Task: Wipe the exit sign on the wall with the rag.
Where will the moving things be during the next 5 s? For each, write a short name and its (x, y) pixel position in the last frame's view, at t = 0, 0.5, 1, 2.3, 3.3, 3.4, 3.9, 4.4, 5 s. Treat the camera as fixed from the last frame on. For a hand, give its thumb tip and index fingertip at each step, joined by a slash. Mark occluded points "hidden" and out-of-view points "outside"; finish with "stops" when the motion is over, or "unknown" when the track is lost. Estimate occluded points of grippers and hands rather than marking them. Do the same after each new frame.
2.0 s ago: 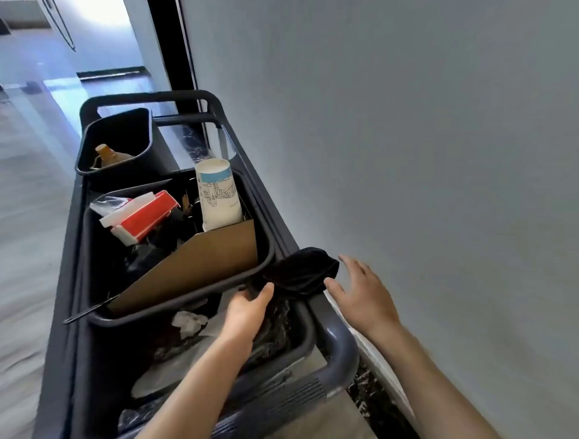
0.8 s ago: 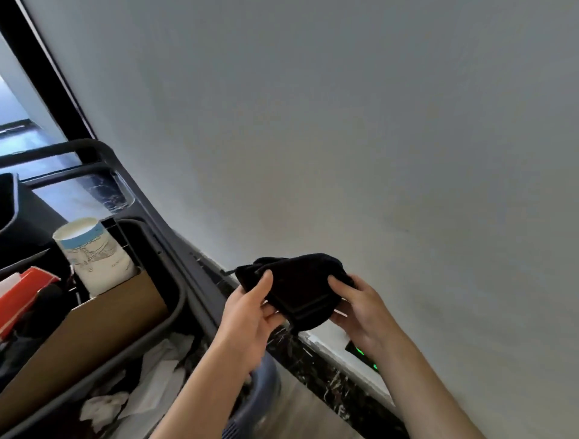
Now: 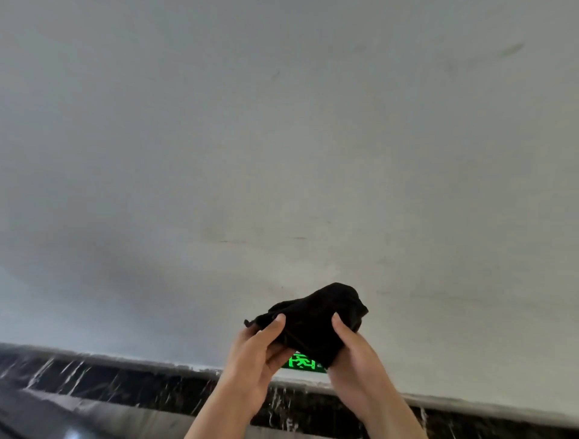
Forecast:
black cloth rag: (315, 320) (315, 338) (313, 341) (312, 347) (299, 348) (303, 350) (316, 353) (323, 354) (331, 387)
left hand: (287, 322)/(289, 316) (291, 334)/(294, 336) (293, 344)/(292, 344) (281, 305)/(281, 292) stops
right hand: (330, 314)/(312, 308) (324, 333)/(312, 333) (321, 337)/(315, 331) (305, 352)/(306, 346) (299, 371)/(293, 352) (304, 371)/(298, 353) (325, 371)/(314, 352) (333, 373)/(323, 352) (330, 393)/(330, 383)

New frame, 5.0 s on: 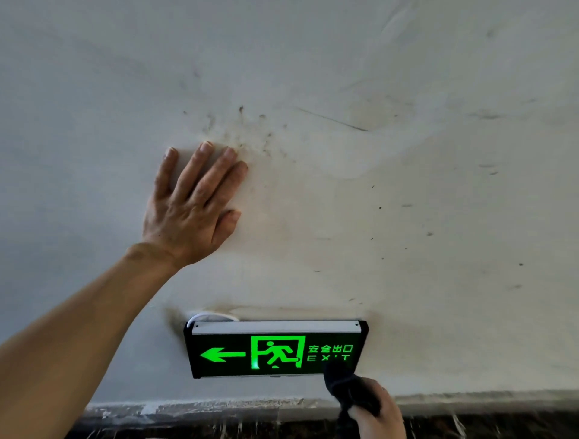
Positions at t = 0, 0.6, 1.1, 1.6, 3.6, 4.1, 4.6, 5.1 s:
black cloth rag: (349, 394) (381, 335) (374, 340) (365, 367) hidden hidden hidden hidden
right hand: (347, 407)/(343, 384) (374, 345)/(391, 318) (367, 349)/(380, 330) (364, 374)/(367, 353) unknown

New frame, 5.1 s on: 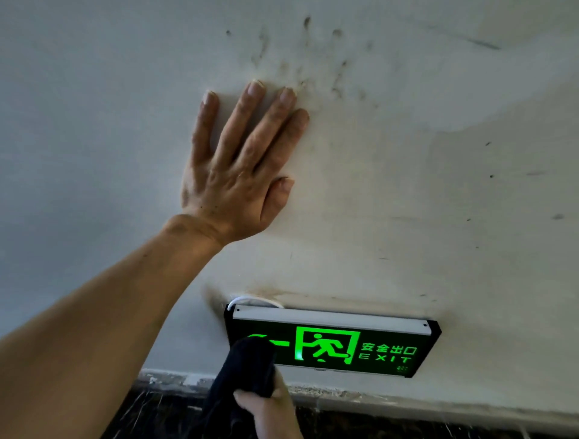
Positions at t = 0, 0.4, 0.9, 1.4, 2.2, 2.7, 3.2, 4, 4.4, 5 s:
black cloth rag: hidden (428, 370) (418, 361) (350, 357) (245, 342) (235, 354) hidden hidden hidden hidden

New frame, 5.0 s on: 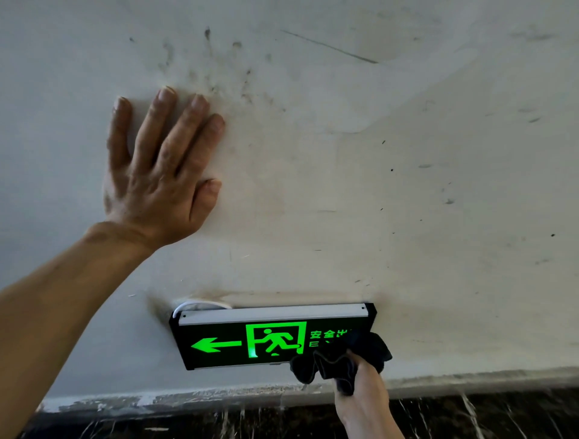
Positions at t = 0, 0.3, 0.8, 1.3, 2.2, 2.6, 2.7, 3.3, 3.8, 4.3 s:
black cloth rag: hidden (344, 348) (330, 356) (252, 363) (116, 321) (160, 324) (159, 327) (168, 352) (176, 365) (237, 406)

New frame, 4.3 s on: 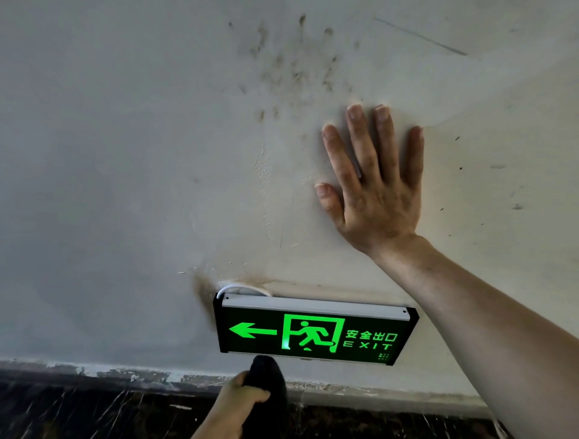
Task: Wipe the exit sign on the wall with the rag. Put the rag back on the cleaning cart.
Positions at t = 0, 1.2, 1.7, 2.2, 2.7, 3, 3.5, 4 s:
black cloth rag: (267, 394) (340, 339) (407, 191) hidden hidden hidden hidden hidden
left hand: (264, 406)/(265, 388) (313, 325)/(319, 293) (329, 193)/(332, 166) unknown
right hand: (323, 176)/(336, 121) (363, 364)/(365, 329) (482, 176)/(494, 128) unknown

